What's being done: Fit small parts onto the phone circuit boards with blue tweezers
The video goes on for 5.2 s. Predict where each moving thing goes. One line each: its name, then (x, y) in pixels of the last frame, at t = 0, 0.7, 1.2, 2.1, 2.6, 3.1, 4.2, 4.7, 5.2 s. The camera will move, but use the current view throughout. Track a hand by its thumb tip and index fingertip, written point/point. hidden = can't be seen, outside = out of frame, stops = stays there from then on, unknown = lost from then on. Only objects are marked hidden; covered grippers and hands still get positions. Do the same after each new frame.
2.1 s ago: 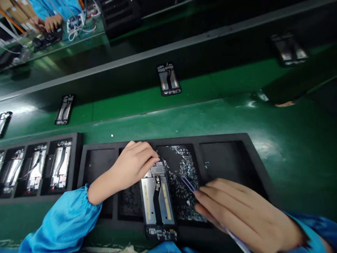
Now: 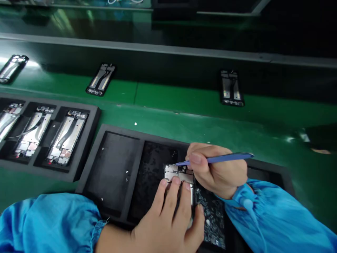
blue tweezers: (215, 160) (212, 164) (204, 157) (192, 151) (197, 146) (219, 139) (234, 167) (271, 145) (254, 137)
open phone with circuit board: (178, 200) (179, 199) (179, 199) (181, 194) (182, 193) (187, 201) (228, 231) (253, 250) (219, 250)
left hand: (208, 251)/(201, 206) outside/(201, 207) outside/(200, 206) (197, 219)/(192, 198) (196, 219)/(195, 200) (200, 219)/(196, 218) (175, 168)/(177, 165) (180, 167)/(175, 164) (172, 157)/(166, 159)
right hand: (187, 154)/(192, 167) (186, 162)/(183, 167) (182, 157)/(182, 165) (173, 152)/(171, 151) (177, 145)/(175, 146) (195, 142)/(196, 137) (211, 158)/(217, 166) (244, 137)/(260, 143) (241, 131)/(253, 135)

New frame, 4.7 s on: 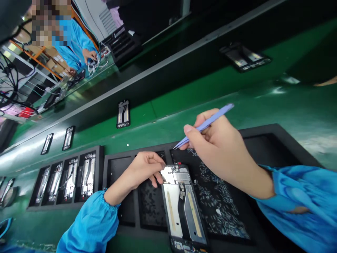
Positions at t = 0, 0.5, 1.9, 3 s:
blue tweezers: (203, 126) (193, 125) (260, 95) (212, 126)
open phone with circuit board: (183, 209) (182, 213) (174, 142) (179, 87)
open phone with circuit board: (123, 114) (123, 114) (123, 114) (164, 175)
left hand: (167, 168)/(164, 167) (163, 162)/(162, 165) (178, 151)/(149, 126) (178, 193)/(137, 172)
right hand: (184, 129)/(196, 128) (182, 125)/(190, 124) (251, 78)/(243, 96) (204, 118)/(201, 131)

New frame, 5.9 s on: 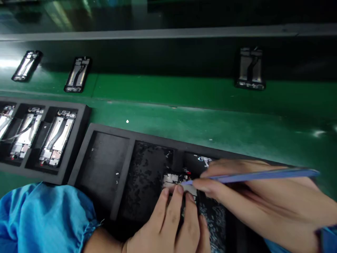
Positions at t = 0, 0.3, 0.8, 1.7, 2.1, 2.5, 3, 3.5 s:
blue tweezers: (250, 176) (265, 188) (289, 209) (228, 226) (214, 200) (199, 171) (182, 139) (173, 137)
open phone with circuit board: (179, 205) (179, 205) (180, 206) (181, 206) (182, 207) (178, 207) (180, 215) (181, 212)
left hand: (190, 229)/(200, 215) (197, 238)/(201, 215) (204, 249)/(203, 216) (198, 244)/(200, 214) (188, 243)/(188, 217) (192, 237)/(181, 233) (181, 232)/(182, 211) (179, 221)/(176, 189)

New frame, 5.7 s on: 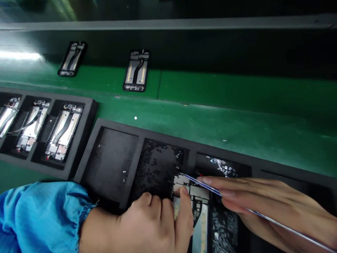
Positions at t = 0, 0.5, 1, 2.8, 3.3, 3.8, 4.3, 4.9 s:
blue tweezers: hidden hidden hidden (200, 170) (242, 176) (234, 171) (234, 174) (283, 139)
open phone with circuit board: (192, 218) (190, 217) (190, 218) hidden outside outside outside outside

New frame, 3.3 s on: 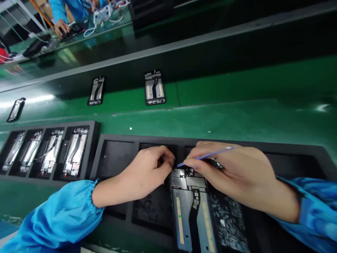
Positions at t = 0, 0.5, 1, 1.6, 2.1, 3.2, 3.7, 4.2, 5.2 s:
blue tweezers: (208, 155) (204, 154) (204, 156) (227, 123) (208, 138) (197, 66) (229, 121) (255, 223) (336, 180)
open phone with circuit board: (194, 214) (205, 217) (207, 216) (227, 230) (223, 227) hidden (160, 69) (178, 59) (192, 69)
open phone with circuit board: (154, 88) (154, 88) (154, 88) (154, 88) (154, 88) (179, 81) (209, 132) (208, 251) (205, 222)
left hand: (170, 159)/(173, 163) (173, 169)/(175, 168) (173, 172)/(175, 169) (184, 172)/(176, 170) (176, 172)/(175, 170) unknown
right hand: (189, 160)/(191, 165) (189, 157)/(193, 167) (189, 158)/(195, 170) (211, 120)/(228, 145) (198, 136)/(202, 151) (183, 80)/(186, 71) (229, 153)/(239, 138) (247, 224)/(241, 230) (276, 168)/(260, 173)

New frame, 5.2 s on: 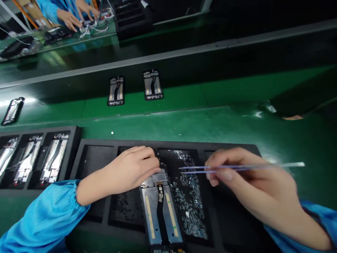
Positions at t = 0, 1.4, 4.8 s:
blue tweezers: (242, 167) (200, 154) (147, 142)
open phone with circuit board: (160, 211) (159, 204) (162, 198)
left hand: (160, 168)/(157, 169) (174, 238)/(182, 223) (173, 225)/(182, 209)
right hand: (210, 162)/(205, 166) (184, 158)/(188, 165) (135, 147)/(134, 152)

